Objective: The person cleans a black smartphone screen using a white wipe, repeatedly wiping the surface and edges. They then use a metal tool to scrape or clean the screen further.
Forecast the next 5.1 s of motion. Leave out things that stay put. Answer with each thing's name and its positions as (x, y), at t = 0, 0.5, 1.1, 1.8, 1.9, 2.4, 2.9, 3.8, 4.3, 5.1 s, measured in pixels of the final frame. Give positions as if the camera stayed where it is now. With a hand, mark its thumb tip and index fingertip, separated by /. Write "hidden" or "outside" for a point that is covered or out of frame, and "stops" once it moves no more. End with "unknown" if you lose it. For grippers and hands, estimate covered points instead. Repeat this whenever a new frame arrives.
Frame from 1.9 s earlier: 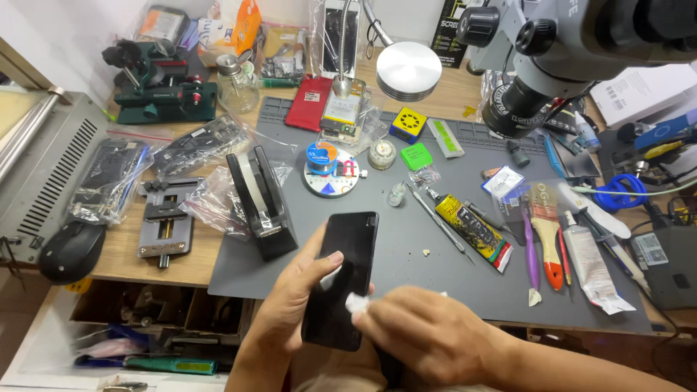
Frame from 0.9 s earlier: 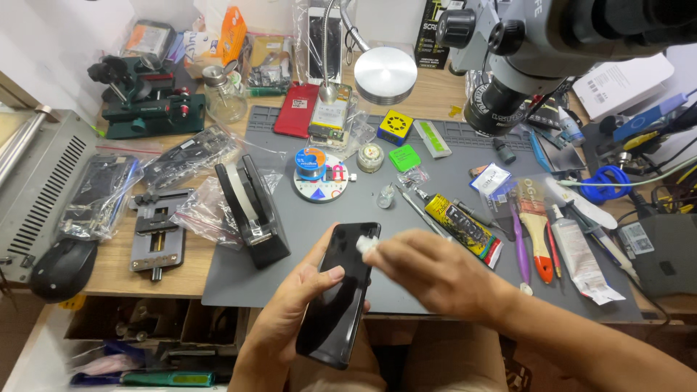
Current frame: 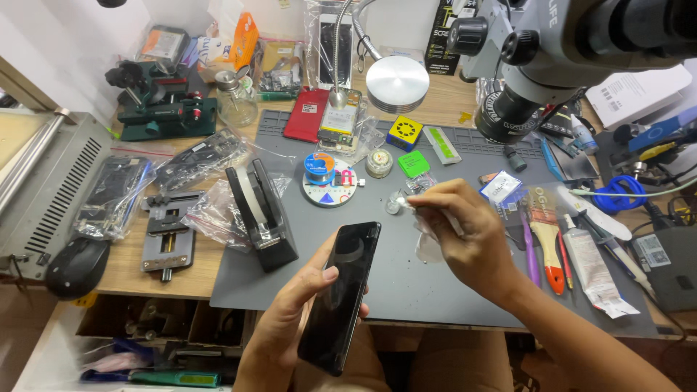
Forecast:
black smartphone: (340, 297) (343, 298) (343, 295) (343, 294) (342, 292) (339, 288) (341, 292) (351, 298) (354, 300) (340, 271)
white wipe: (419, 225) (395, 237) (365, 289) (362, 312) (361, 306) (359, 294) (369, 259) (415, 238) (383, 269) (377, 361)
left hand: (335, 270)/(356, 229) (340, 269)/(365, 230) (338, 265)/(352, 226) (335, 264)/(344, 223) (335, 265)/(342, 220) (332, 257)/(346, 220) (340, 261)/(359, 232) (340, 267)/(369, 235) (354, 270)/(372, 239) (336, 253)/(343, 248)
right hand: (424, 211)/(412, 200) (400, 237)/(391, 232) (374, 319)/(364, 296) (378, 349)/(358, 322) (377, 337)/(359, 314) (371, 319)/(356, 303) (377, 281)/(366, 266) (415, 239)/(410, 232) (394, 279)/(379, 269) (383, 364)/(373, 353)

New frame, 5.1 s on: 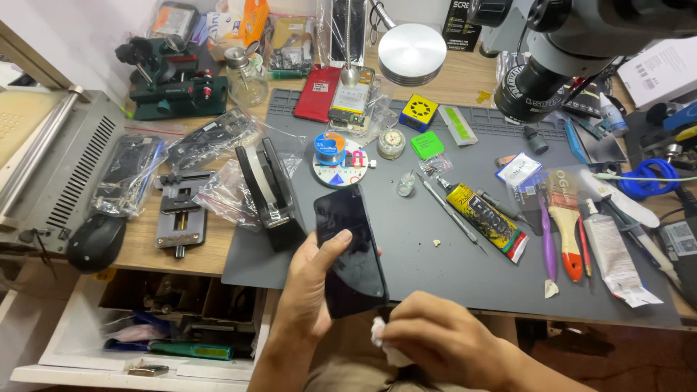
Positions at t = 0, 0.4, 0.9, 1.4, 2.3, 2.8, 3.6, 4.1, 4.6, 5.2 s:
black smartphone: (351, 252) (357, 218) (358, 215) (352, 219) (359, 216) (365, 217) (358, 216) (355, 219) (362, 221) (356, 220)
white wipe: (386, 341) (425, 278) (416, 247) (419, 245) (395, 264) (400, 268) (405, 262) (419, 260) (428, 249) (416, 251)
left hand: (346, 233)/(354, 229) (347, 200)/(362, 184) (367, 199)/(371, 186) (364, 202)/(369, 189) (366, 200)/(377, 187) (372, 202)/(386, 191) (366, 203)/(381, 192) (359, 201)/(377, 192) (354, 198)/(372, 189) (351, 199)/(369, 188)
right hand: (392, 344)/(382, 333) (430, 247)/(426, 237) (417, 240)/(416, 229) (419, 232)/(415, 225) (395, 271)/(394, 265) (401, 277)/(400, 269) (406, 264)/(404, 257) (412, 253)/(409, 246) (431, 240)/(431, 230) (407, 250)/(405, 241)

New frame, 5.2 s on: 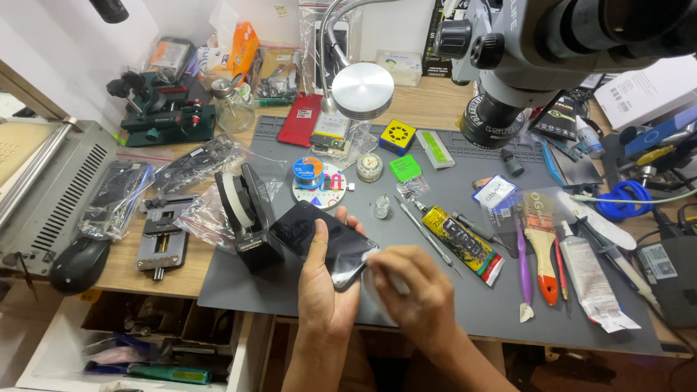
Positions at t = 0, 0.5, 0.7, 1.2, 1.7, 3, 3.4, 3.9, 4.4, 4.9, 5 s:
black smartphone: (326, 243) (323, 241) (324, 241) (328, 242) (325, 237) (322, 240) (314, 236) (320, 211) (308, 192) (325, 206) (328, 210)
white wipe: (377, 274) (360, 280) (366, 277) (366, 281) (358, 277) (352, 278) (396, 234) (363, 215) stops
left hand: (320, 223)/(341, 211) (319, 222)/(340, 210) (321, 223)/(341, 211) (322, 222)/(344, 214) (316, 219)/(343, 208) (317, 223)/(341, 212) (296, 215)/(328, 206) (301, 188)/(330, 186) (309, 181)/(334, 172) (310, 182)/(340, 180) (311, 186)/(339, 183)
right hand: (368, 273)/(366, 265) (357, 290)/(355, 285) (362, 287)/(361, 279) (360, 295)/(357, 286) (357, 293)/(351, 285) (362, 281)/(356, 276) (400, 239)/(398, 236) (381, 236)/(390, 237) (331, 259)/(375, 244) (383, 211)/(373, 227) (366, 222)/(366, 239)

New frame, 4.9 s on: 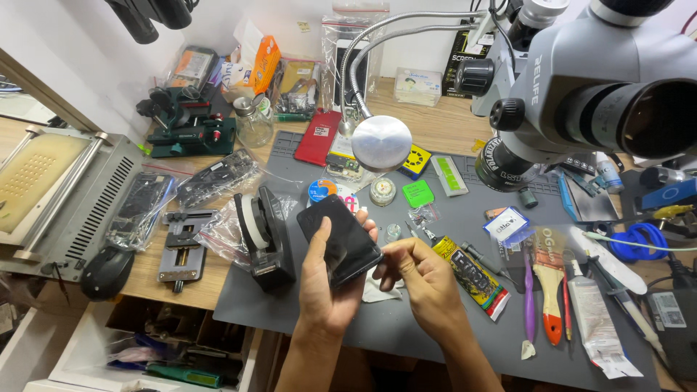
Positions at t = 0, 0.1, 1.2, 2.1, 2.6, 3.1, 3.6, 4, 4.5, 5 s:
black smartphone: (339, 240) (341, 242) (349, 252) (352, 255) (341, 251) (322, 250) (314, 248) (311, 246) (352, 314) (316, 239)
left hand: (325, 218)/(354, 213) (326, 220)/(353, 214) (321, 223)/(354, 224) (320, 228)/(354, 235) (317, 230)/(358, 235) (322, 240)/(338, 228) (321, 244)/(330, 231) (305, 245)/(333, 219) (277, 286)/(347, 296) (299, 222)/(343, 210)
right hand: (394, 250)/(383, 262) (377, 258)/(376, 272) (381, 254)/(377, 246) (413, 231)/(409, 272) (368, 280)/(358, 269) (382, 284)/(381, 309) (367, 289)/(365, 309) (408, 265)/(413, 304) (393, 257)/(375, 271) (374, 285)/(367, 281)

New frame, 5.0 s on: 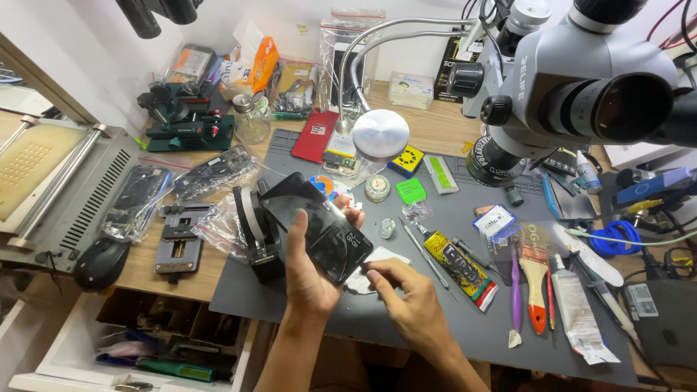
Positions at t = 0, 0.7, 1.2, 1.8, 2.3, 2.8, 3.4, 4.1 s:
white wipe: (376, 268) (376, 270) (351, 258) (333, 265) (329, 266) (342, 254) (392, 280) (378, 311)
left hand: (301, 211)/(342, 202) (312, 198)/(335, 193) (316, 201)/(333, 196) (307, 199)/(333, 197) (305, 203)/(330, 199) (297, 206)/(321, 201) (293, 204)/(324, 199) (307, 211)/(333, 205)
right hand: (371, 276)/(363, 272) (381, 263)/(378, 251) (364, 261)/(360, 254) (354, 280)/(344, 269) (351, 277)/(341, 268) (354, 266)/(346, 258) (396, 257)/(390, 242) (356, 263)/(362, 289)

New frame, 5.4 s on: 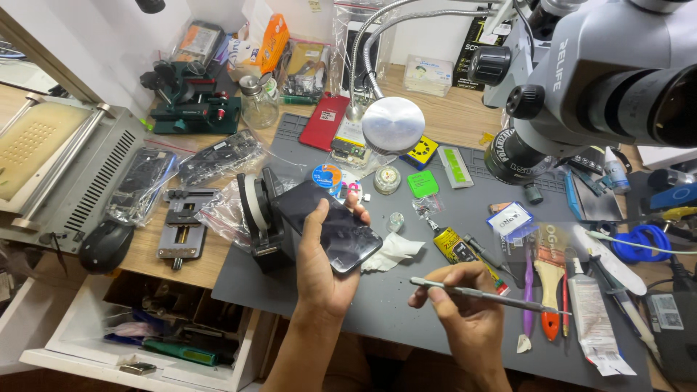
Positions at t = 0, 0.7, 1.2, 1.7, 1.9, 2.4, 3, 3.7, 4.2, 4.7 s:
metal scraping tool: (485, 296) (452, 304) (440, 308) (439, 310) (441, 309) (436, 307) (449, 296) (446, 296) (448, 295) (459, 313)
left hand: (325, 199)/(340, 195) (334, 204)/(357, 201) (333, 205)/(352, 202) stops
right hand: (432, 289)/(449, 286) (396, 288)/(392, 282) (384, 290)/(384, 288) (383, 291)/(382, 291) (384, 290)/(384, 288) (379, 290)/(378, 289) (390, 279)/(389, 280) (388, 281)/(386, 282) (390, 281)/(391, 281) (402, 289)/(400, 273)

